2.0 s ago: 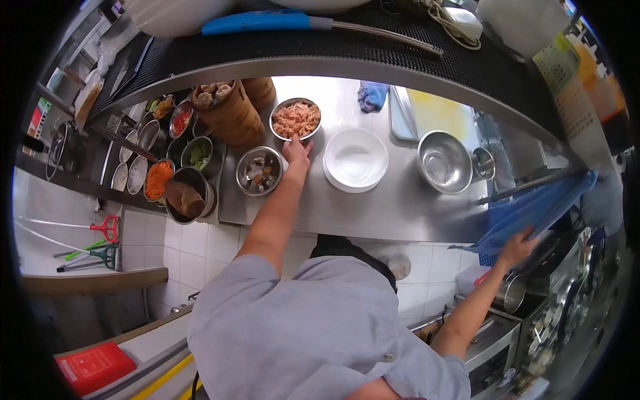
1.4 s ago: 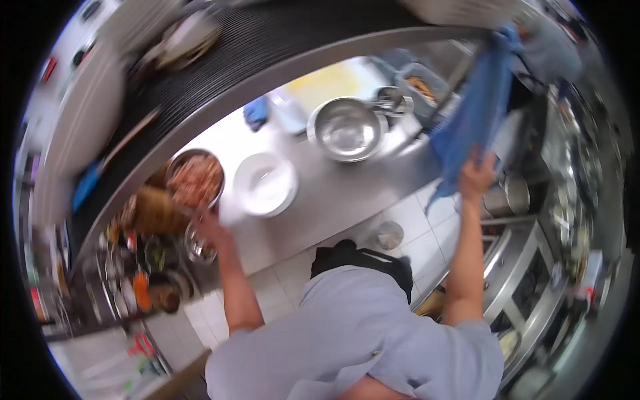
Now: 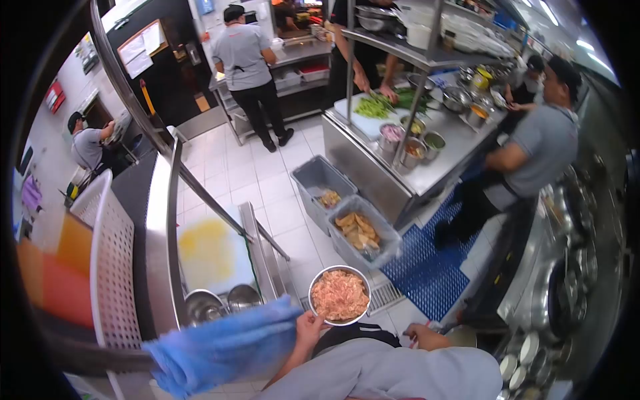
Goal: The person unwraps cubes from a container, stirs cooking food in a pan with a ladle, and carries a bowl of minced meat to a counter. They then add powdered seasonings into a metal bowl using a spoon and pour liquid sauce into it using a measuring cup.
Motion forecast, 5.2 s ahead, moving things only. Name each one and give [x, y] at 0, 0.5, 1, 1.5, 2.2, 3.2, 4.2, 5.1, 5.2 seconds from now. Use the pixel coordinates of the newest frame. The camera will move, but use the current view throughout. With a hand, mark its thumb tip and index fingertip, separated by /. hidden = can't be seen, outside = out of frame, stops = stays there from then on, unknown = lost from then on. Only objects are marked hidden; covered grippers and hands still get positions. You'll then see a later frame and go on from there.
steel bowl of minced meat: [339, 295] [291, 224] [237, 171] [200, 177] [142, 206] [116, 244] [116, 244] hidden hidden
left hand: [323, 314]/[325, 313] [285, 246]/[288, 246] [238, 185]/[241, 186] [207, 185]/[208, 185] [148, 207]/[149, 206] [124, 245]/[128, 244] [222, 153]/[223, 155] [218, 169]/[219, 169] [214, 172]/[216, 172]
right hand: [402, 335]/[407, 338] [346, 224]/[349, 223] [283, 177]/[285, 179] [266, 161]/[270, 161] [220, 147]/[226, 147] [161, 177]/[165, 176] [160, 194]/[163, 200] [129, 116]/[135, 112] [127, 121]/[132, 117]

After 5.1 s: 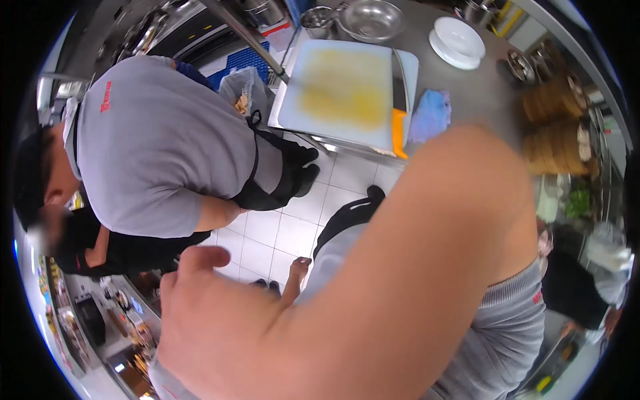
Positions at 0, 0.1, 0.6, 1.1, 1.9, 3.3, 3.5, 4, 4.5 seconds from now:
left hand: [307, 260]/[308, 262] [314, 257]/[314, 259] [317, 248]/[320, 249] [293, 195]/[292, 194] [240, 103]/[243, 105] outside outside outside outside
right hand: [252, 387]/[215, 366] [276, 383]/[235, 364] [321, 186]/[307, 175] [301, 174]/[299, 170] [250, 99]/[251, 99] [258, 5]/[266, 5] outside outside/[335, 2] outside

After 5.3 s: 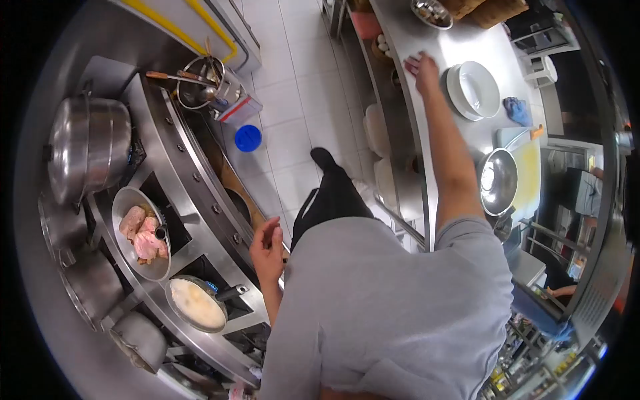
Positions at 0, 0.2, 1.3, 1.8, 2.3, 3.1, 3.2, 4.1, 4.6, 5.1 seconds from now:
small steel bowl with spices and cubes: [432, 12] [432, 12] [280, 137] [276, 160] [253, 150] [274, 125] [276, 121] [282, 142] [299, 282] [353, 370]
plastic jar with blue lid: [248, 138] [248, 138] [248, 138] [248, 138] [247, 140] [321, 85] [336, 69] hidden hidden hidden
left hand: [280, 229]/[277, 220] [282, 181]/[280, 175] [278, 159]/[280, 161] [277, 190]/[275, 189] [260, 183]/[258, 184] [277, 153]/[273, 152] [277, 148]/[274, 147] [265, 157]/[264, 153] [318, 334]/[316, 331] [375, 382]/[375, 381]
right hand: [421, 52]/[415, 54] [433, 27]/[425, 31] [300, 146]/[296, 150] [334, 167]/[339, 160] [250, 133]/[259, 123] [321, 85]/[324, 89] [336, 72]/[334, 75] [316, 157]/[319, 156] [300, 247]/[300, 241] [318, 393]/[311, 390]

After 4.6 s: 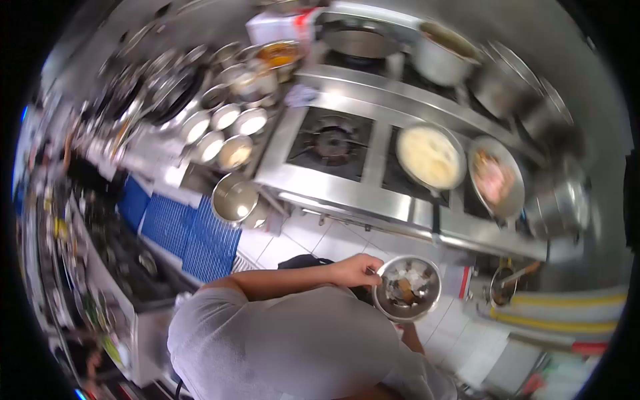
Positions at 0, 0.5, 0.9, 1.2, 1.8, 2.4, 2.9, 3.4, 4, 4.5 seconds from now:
small steel bowl with spices and cubes: [406, 288] [225, 202] [194, 195] [189, 174] [180, 163] [191, 147] [189, 159] [187, 154] [194, 141] [186, 149]
metal seasoning spoon: hidden [230, 127] [226, 142] [222, 135] [230, 146] [195, 148] [223, 146] [235, 148] [191, 133] [245, 115]
left hand: [381, 282]/[384, 281] [213, 224]/[215, 225] [186, 215]/[187, 216] [180, 190]/[180, 191] [170, 177]/[170, 180] [181, 162]/[182, 164] [178, 173]/[178, 176] [178, 170]/[176, 173] [184, 157]/[182, 160] [176, 166]/[174, 170]
right hand: [383, 274]/[383, 274] [249, 137]/[256, 132] [227, 136]/[235, 138] [238, 137]/[237, 138] [247, 147]/[246, 151] [209, 153]/[209, 150] [239, 148]/[240, 149] [254, 149]/[250, 153] [205, 142]/[204, 140] [260, 115]/[262, 117]

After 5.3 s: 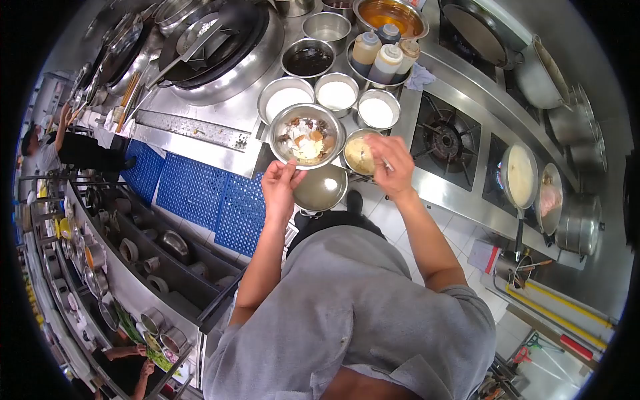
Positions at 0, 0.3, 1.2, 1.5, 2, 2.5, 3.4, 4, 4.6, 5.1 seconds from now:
small steel bowl with spices and cubes: [306, 136] [281, 148] [284, 150] [275, 153] [272, 152] [291, 141] [307, 166] [409, 242] [447, 363] [470, 390]
metal seasoning spoon: [358, 147] [353, 126] [328, 134] [341, 143] [350, 138] [348, 146] [352, 137] hidden hidden hidden
left hand: [292, 162]/[289, 168] [270, 175]/[268, 182] [273, 176]/[274, 181] [266, 178]/[266, 186] [262, 180]/[263, 186] [279, 168]/[278, 176] [289, 196]/[288, 203] [386, 234]/[383, 233] [476, 321]/[475, 317] [487, 342]/[486, 342]
right hand: [377, 142]/[371, 136] [372, 130]/[368, 126] [360, 127]/[349, 130] [352, 140]/[348, 140] [364, 133]/[353, 136] [365, 143]/[362, 136] [423, 70]/[420, 67] [435, 256]/[433, 258] [447, 376]/[446, 374] [456, 383]/[455, 381]

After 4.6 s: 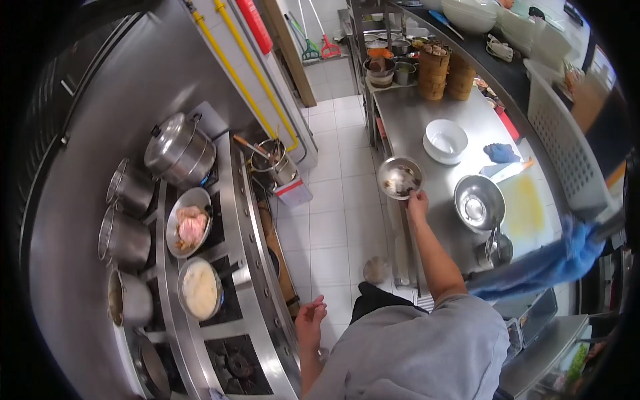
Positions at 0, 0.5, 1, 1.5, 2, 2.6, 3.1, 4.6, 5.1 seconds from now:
small steel bowl with spices and cubes: [400, 178] [406, 106] stops
left hand: [322, 307]/[320, 305] [336, 225]/[337, 224] [310, 143]/[312, 144] [311, 101]/[314, 102] [295, 102]/[295, 105] [283, 115]/[282, 118] [312, 79]/[311, 82] outside/[351, 2] [341, 3]/[344, 3]
right hand: [411, 191]/[410, 191] [410, 155]/[409, 155] [392, 120]/[387, 122] [351, 51]/[353, 54] [297, 55]/[296, 58] [297, 44]/[298, 44] outside outside outside

